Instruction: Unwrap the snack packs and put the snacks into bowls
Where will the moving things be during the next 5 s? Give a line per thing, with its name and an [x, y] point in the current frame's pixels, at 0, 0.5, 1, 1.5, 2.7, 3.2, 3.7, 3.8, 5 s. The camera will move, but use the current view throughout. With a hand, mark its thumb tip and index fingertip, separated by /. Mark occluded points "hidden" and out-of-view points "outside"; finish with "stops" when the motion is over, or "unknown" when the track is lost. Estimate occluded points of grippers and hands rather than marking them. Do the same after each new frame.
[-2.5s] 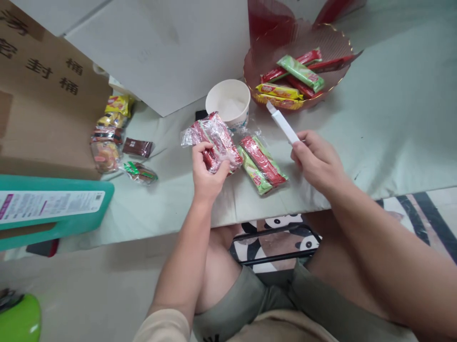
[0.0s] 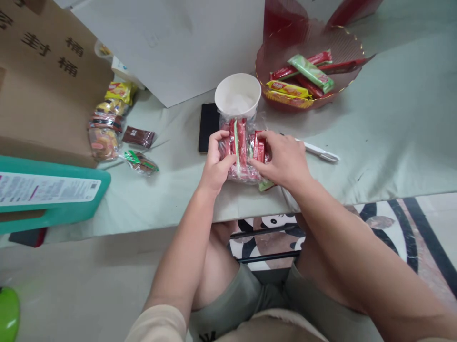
bunch of red snack sticks: [241, 149] [245, 144] [253, 140] [262, 144] [301, 136] [374, 52] [293, 80] stops
clear plastic wrap: [241, 152] [243, 145] [245, 142] [250, 145] [216, 137] [228, 149] [218, 150] [218, 151] [244, 133]
left hand: [238, 153]/[228, 135] [239, 139]/[238, 133] [240, 118]/[238, 133] [256, 136]/[255, 141] [199, 126]/[200, 141] [203, 119]/[204, 145] [187, 119]/[196, 149] [186, 123]/[199, 152] [210, 149]/[208, 145]
right hand: [251, 159]/[255, 139] [251, 147]/[248, 136] [254, 132]/[259, 121] [270, 125]/[260, 121] [311, 117]/[307, 122] [332, 64]/[355, 43] [289, 96]/[290, 84] [273, 138]/[279, 116] [302, 106]/[291, 117]

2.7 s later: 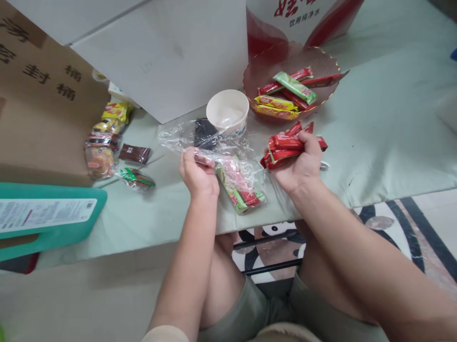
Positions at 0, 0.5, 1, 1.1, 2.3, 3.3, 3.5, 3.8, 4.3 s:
bunch of red snack sticks: [291, 145] [345, 73] [279, 94] stops
clear plastic wrap: [211, 152] [221, 163] [211, 165] [212, 166] [237, 147] [244, 150] [237, 139] [226, 128] [222, 134]
left hand: [193, 143]/[195, 156] [196, 136]/[199, 160] [181, 138]/[191, 165] [180, 142]/[194, 168] [205, 163]/[203, 160] [197, 176]/[192, 164] [184, 167]/[175, 160] [181, 160]/[171, 159] [180, 161]/[174, 160]
right hand: [298, 130]/[295, 134] [308, 86]/[326, 69] [274, 113]/[274, 102] [263, 152]/[268, 131] [289, 119]/[281, 129] [306, 119]/[300, 122] [307, 130]/[310, 115] [247, 194]/[241, 177] [253, 173]/[246, 176]

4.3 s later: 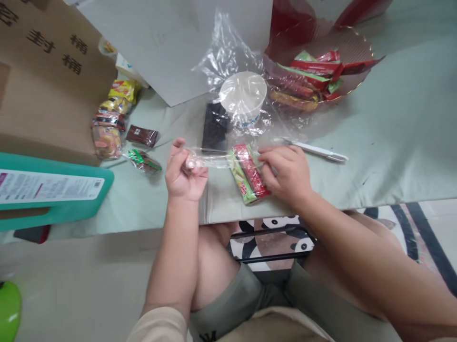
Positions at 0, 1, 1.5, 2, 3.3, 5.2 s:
clear plastic wrap: [236, 119] [227, 137] [239, 162] [246, 159] [273, 179] [269, 171]
left hand: [191, 144]/[184, 143] [170, 154]/[157, 156] [181, 149]/[172, 153] [183, 146]/[174, 153] [235, 209]/[237, 162] [224, 172]/[227, 171]
right hand: [264, 163]/[256, 166] [291, 158]/[278, 161] [280, 146]/[276, 127] [288, 149]/[290, 130] [288, 177]/[287, 178] [324, 177]/[305, 168]

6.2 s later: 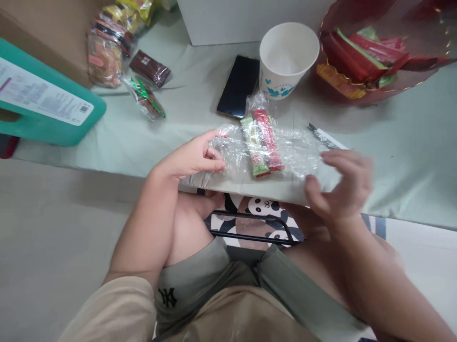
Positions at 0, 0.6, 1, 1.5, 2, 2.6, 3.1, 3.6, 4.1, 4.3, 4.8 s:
clear plastic wrap: [271, 152] [260, 152] [257, 152] [299, 183] [276, 175] [274, 136] [293, 147] [277, 150] [281, 136] [278, 144] [287, 150]
left hand: [226, 169]/[231, 140] [220, 138]/[215, 118] [229, 133]/[227, 129] [255, 129]/[254, 130] [278, 146]/[273, 106] [260, 146]/[269, 123] [266, 144]/[256, 146] [254, 108]/[252, 120] [279, 144]/[274, 145] [274, 146]/[271, 147] [258, 121]/[255, 139]
right hand: [311, 174]/[318, 160] [294, 172]/[293, 152] [287, 172]/[274, 160] [320, 162]/[324, 170] [309, 148]/[305, 152] [294, 152]/[309, 124] [294, 161]/[343, 116] [309, 145]/[305, 132] unknown

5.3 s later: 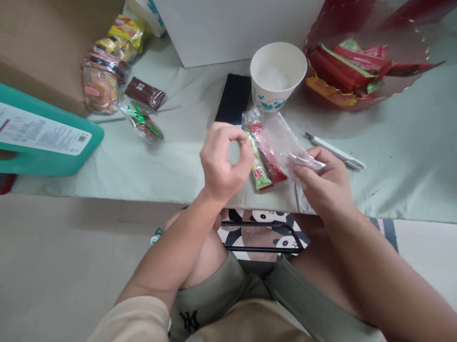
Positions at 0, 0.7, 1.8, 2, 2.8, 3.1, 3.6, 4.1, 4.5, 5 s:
clear plastic wrap: [287, 147] [298, 153] [261, 97] [269, 95] hidden hidden [272, 81] stops
wrapped pack of red and green snacks: [264, 156] [264, 156] [264, 156] [264, 156] [264, 156] [264, 156] [255, 153] [276, 157] [276, 181] [264, 147]
left hand: [258, 147]/[254, 144] [262, 137]/[263, 133] [239, 99]/[245, 96] [238, 109]/[239, 123] [244, 115]/[243, 128] [242, 114]/[238, 126] [258, 150]/[246, 153] [291, 160]/[283, 149] [298, 163]/[287, 133] [262, 114]/[259, 126]
right hand: [289, 167]/[302, 170] [295, 159]/[308, 154] [218, 97]/[244, 100] [233, 112]/[243, 96] [266, 95]/[267, 95] [263, 87]/[262, 94] [256, 167]/[257, 152] [306, 143]/[300, 132] [290, 151]/[278, 146] [309, 142]/[305, 125]

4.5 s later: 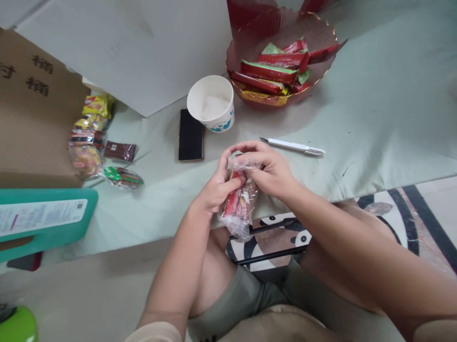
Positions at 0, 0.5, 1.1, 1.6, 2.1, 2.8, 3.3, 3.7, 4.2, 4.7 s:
white utility knife: [293, 146] [293, 146] [248, 174] [249, 164] [252, 151] [229, 153] [229, 162] [234, 163] [264, 128] [264, 128]
wrapped pack of red and green snacks: [239, 198] [220, 170] [216, 162] [221, 158] [221, 153] [215, 150] [197, 148] [176, 151] [220, 159] [225, 166]
left hand: [249, 177]/[239, 149] [202, 147]/[209, 153] [207, 149]/[199, 149] [237, 179]/[213, 152] [238, 170]/[215, 155] [229, 172]/[214, 157] [215, 167]/[192, 154] [193, 157]/[163, 151] [236, 169]/[205, 151] [200, 157]/[186, 147]
right hand: [241, 167]/[229, 167] [259, 152]/[249, 138] [235, 185]/[235, 171] [235, 172]/[242, 172] [247, 146]/[240, 140] [227, 159]/[230, 159] [229, 166]/[233, 170] [237, 164]/[241, 167] [248, 162]/[245, 143] [256, 166]/[250, 171]

